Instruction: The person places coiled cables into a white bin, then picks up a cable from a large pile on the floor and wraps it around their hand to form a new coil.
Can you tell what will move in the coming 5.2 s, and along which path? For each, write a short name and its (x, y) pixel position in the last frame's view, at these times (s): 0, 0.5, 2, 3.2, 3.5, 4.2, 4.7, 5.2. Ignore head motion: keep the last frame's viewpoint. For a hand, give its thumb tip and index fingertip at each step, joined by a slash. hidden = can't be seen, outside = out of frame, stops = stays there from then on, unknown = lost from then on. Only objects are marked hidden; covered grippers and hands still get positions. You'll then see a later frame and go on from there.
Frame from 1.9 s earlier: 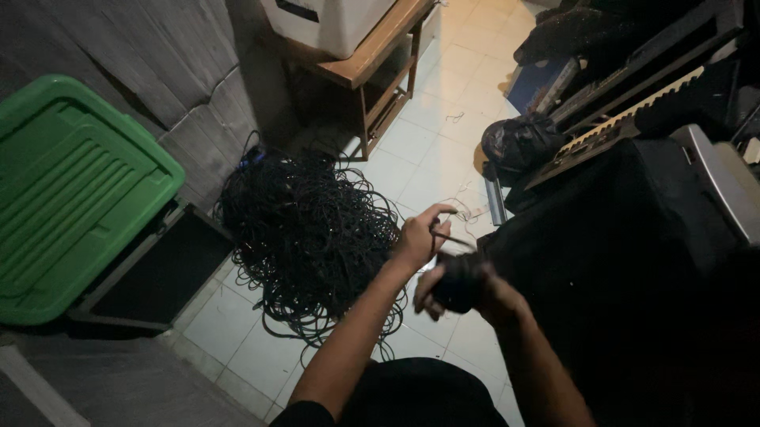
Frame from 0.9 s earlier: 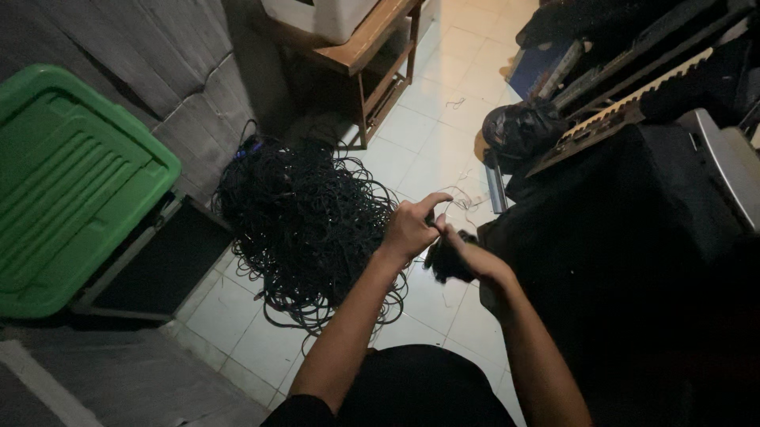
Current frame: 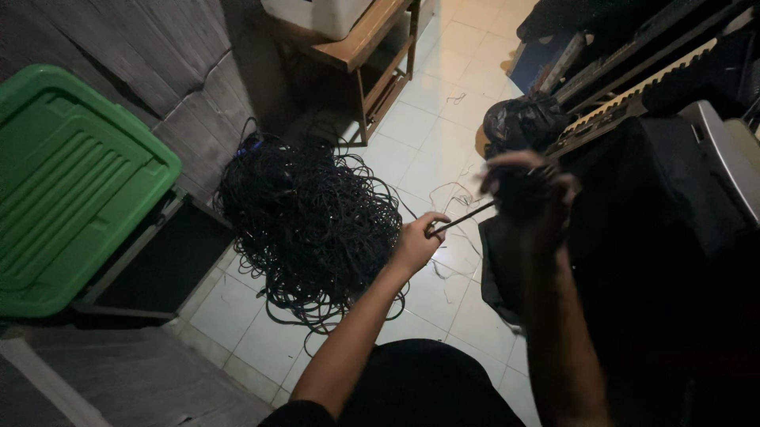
black cable coil: (525, 195) (489, 217) (496, 215) (502, 195) (520, 189) (441, 266) (455, 279) (479, 183)
left hand: (444, 234)/(447, 220) (435, 202)/(440, 189) (452, 223)/(457, 209) (440, 227)/(448, 213) (443, 227)/(450, 212) (428, 196)/(434, 177) (441, 208)/(447, 195) (452, 224)/(448, 227)
right hand: (549, 177)/(489, 170) (469, 197)/(458, 220) (469, 197)/(463, 213) (511, 184)/(470, 171) (496, 165)/(483, 165) (459, 240)/(415, 277) (485, 259)/(419, 298) (449, 168)/(437, 158)

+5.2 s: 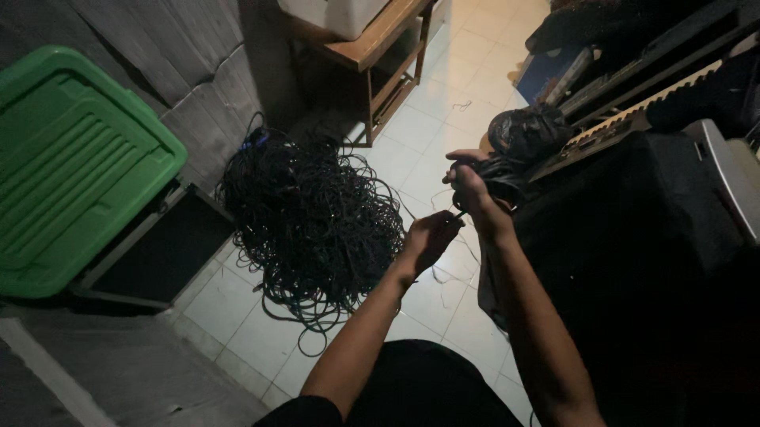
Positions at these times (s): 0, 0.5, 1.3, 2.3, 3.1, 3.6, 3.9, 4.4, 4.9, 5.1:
black cable coil: (489, 184) (500, 200) (469, 271) (513, 215) (456, 278) (520, 218) (511, 209) (467, 239) (443, 282) (465, 270)
left hand: (459, 224)/(455, 227) (435, 238)/(429, 232) (440, 212)/(434, 213) (440, 224)/(435, 228) (442, 202)/(437, 198) (440, 228)/(439, 220) (443, 248)/(437, 244) (428, 238)/(427, 230) (424, 237)/(424, 226) (419, 235)/(421, 232)
right hand: (461, 167)/(449, 156) (445, 195)/(479, 198) (498, 257)/(442, 295) (493, 190)/(479, 196) (477, 259)/(433, 305) (595, 202)/(534, 189) (534, 196)/(494, 169) (434, 215)/(442, 252) (448, 260)/(429, 301) (495, 255)/(451, 294)

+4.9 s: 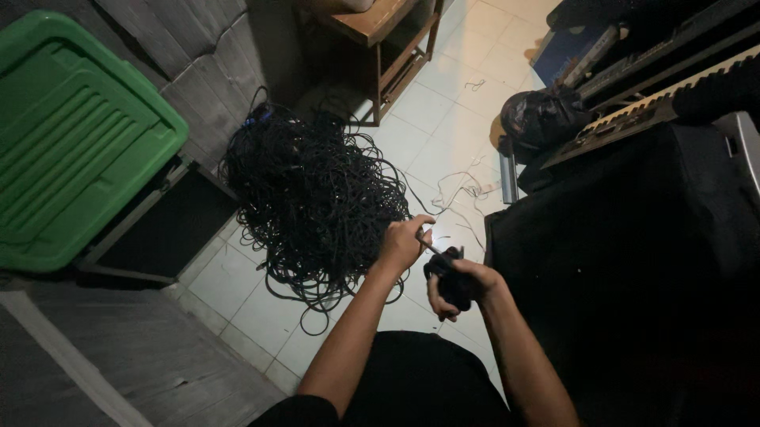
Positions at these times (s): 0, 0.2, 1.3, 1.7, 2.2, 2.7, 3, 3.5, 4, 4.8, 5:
black cable coil: (450, 281) (474, 271) (472, 241) (464, 262) (472, 261) (510, 218) (504, 209) (479, 225) (441, 260) (447, 270) (456, 264)
left hand: (432, 231)/(432, 220) (427, 228)/(429, 225) (438, 228)/(451, 209) (466, 226)/(468, 205) (447, 228)/(446, 212) (450, 229)/(447, 233) (444, 247)/(450, 243) (453, 225)/(449, 212) (453, 213)/(449, 206) (424, 209)/(426, 216) (417, 214)/(423, 227)
right hand: (457, 261)/(435, 301) (509, 261)/(459, 299) (449, 219)/(448, 242) (470, 231)/(446, 277) (502, 242)/(459, 288) (553, 202)/(474, 212) (506, 180)/(473, 180) (450, 202)/(449, 227) (435, 222)/(419, 254) (470, 229)/(441, 283) (488, 224)/(450, 279)

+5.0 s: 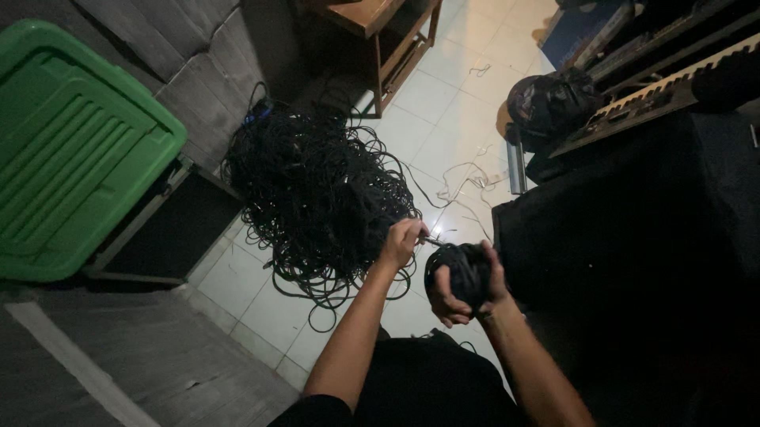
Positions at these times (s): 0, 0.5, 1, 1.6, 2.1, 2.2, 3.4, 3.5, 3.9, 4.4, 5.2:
black cable coil: (460, 276) (513, 258) (537, 213) (488, 264) (470, 311) (475, 302) (498, 210) (476, 217) (461, 247) (441, 284) (374, 209)
left hand: (419, 222)/(426, 233) (429, 215)/(419, 221) (480, 228)/(465, 244) (492, 241)/(482, 242) (386, 195)/(393, 197) (410, 224)/(427, 219) (435, 231)/(429, 237) (432, 241)/(428, 246) (431, 254)/(435, 244) (413, 255)/(416, 247) (366, 181)/(367, 182)
right hand: (492, 239)/(453, 298) (583, 234)/(518, 273) (493, 188)/(504, 165) (481, 228)/(463, 243) (487, 276)/(461, 334) (500, 272)/(470, 329) (455, 193)/(504, 157) (436, 208)/(469, 177) (427, 232)/(437, 257) (423, 245)/(427, 299) (376, 159)/(347, 196)

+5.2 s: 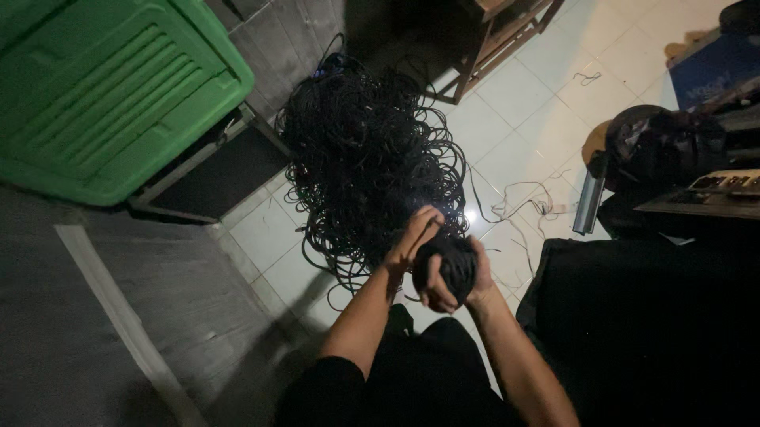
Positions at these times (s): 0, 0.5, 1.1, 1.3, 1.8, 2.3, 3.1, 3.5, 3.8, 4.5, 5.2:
black cable coil: (446, 269) (474, 167) (484, 172) (490, 192) (446, 207) (438, 213) (417, 238) (432, 218) (434, 198) (434, 178) (436, 180)
left hand: (440, 220)/(439, 220) (451, 199)/(449, 194) (448, 198)/(454, 193) (443, 195)/(444, 188) (436, 175)/(436, 170) (439, 178)/(440, 174) (415, 158)/(404, 152) (404, 151)/(399, 159) (404, 149)/(399, 159) (428, 169)/(426, 170) (415, 169)/(415, 151)
right hand: (473, 228)/(428, 267) (447, 143)/(452, 149) (456, 188)/(466, 186) (463, 202)/(477, 203) (453, 187)/(435, 220) (454, 201)/(424, 218) (424, 252)/(406, 253) (425, 230)/(413, 215) (421, 200)/(417, 191) (427, 176)/(422, 173) (447, 169)/(437, 170)

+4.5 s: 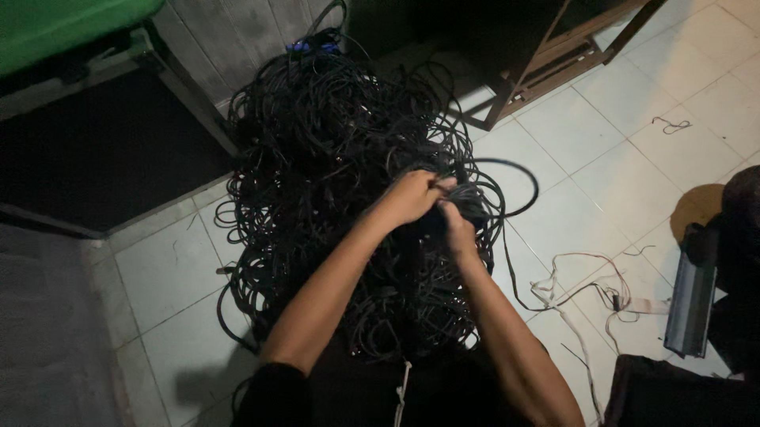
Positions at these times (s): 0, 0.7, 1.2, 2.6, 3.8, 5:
black cable coil: (461, 210) (462, 216) (459, 222) (464, 243) (449, 256) (439, 213)
left hand: (455, 184)/(448, 188) (423, 193)/(429, 158) (442, 212)/(451, 166) (411, 175)/(400, 143) (381, 202)/(394, 211) (384, 237)/(390, 235)
right hand: (445, 206)/(436, 202) (488, 196)/(466, 197) (485, 198)/(460, 209) (475, 222)/(451, 235) (416, 252)/(427, 222) (425, 205)/(419, 198)

